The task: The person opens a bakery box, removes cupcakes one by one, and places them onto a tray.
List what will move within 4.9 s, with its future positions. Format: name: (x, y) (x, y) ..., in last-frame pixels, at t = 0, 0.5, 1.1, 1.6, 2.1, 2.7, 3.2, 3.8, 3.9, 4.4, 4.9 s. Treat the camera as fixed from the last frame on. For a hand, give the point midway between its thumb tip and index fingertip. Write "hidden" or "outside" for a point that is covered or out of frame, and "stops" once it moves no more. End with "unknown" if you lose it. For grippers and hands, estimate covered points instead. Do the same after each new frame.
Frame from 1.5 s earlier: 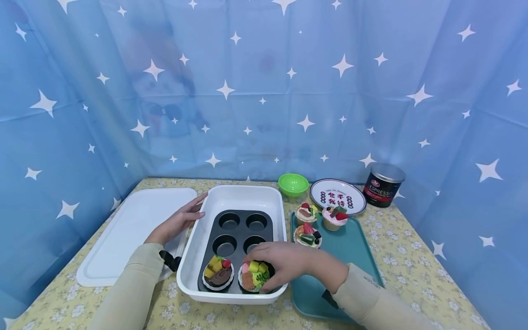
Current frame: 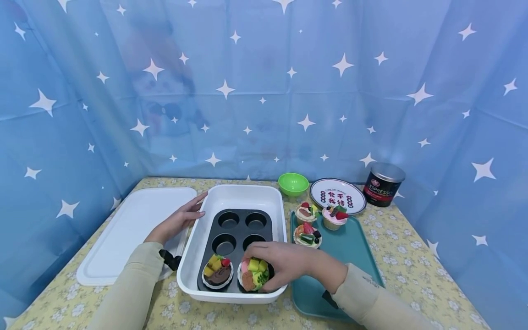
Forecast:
cupcake with pink, yellow and green toppings and a biscuit: (253, 274) (265, 251) (304, 226) (330, 222) (339, 228) (338, 234) (338, 236) stops
right hand: (257, 276) (268, 255) (308, 229) (334, 224) (343, 229) (343, 234) (342, 237) (343, 236) (342, 236) (341, 232) (271, 244)

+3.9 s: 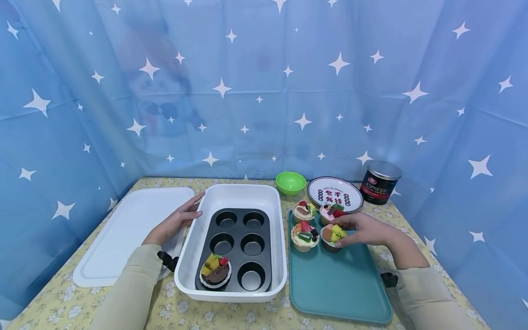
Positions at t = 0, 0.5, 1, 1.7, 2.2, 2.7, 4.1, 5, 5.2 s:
chocolate cupcake with yellow fruit and a red berry: (215, 271) (215, 271) (215, 271) (214, 270) (215, 272) (214, 273) (212, 272) (212, 263) (219, 253)
right hand: (340, 234) (338, 230) (269, 243) (216, 270) (218, 272) (218, 274) (214, 274) (213, 266) (221, 255)

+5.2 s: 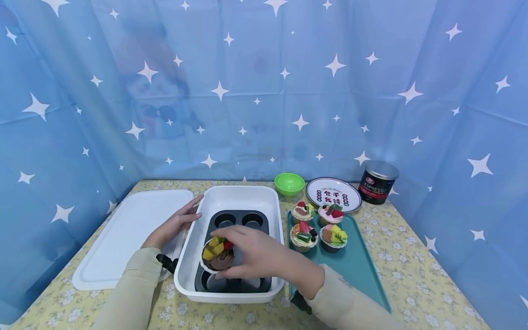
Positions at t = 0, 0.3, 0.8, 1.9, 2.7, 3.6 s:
chocolate cupcake with yellow fruit and a red berry: (218, 254) (241, 240) (277, 234) (307, 257) (308, 265) (309, 268)
right hand: (220, 255) (243, 242) (279, 234) (310, 255) (311, 263) (313, 266)

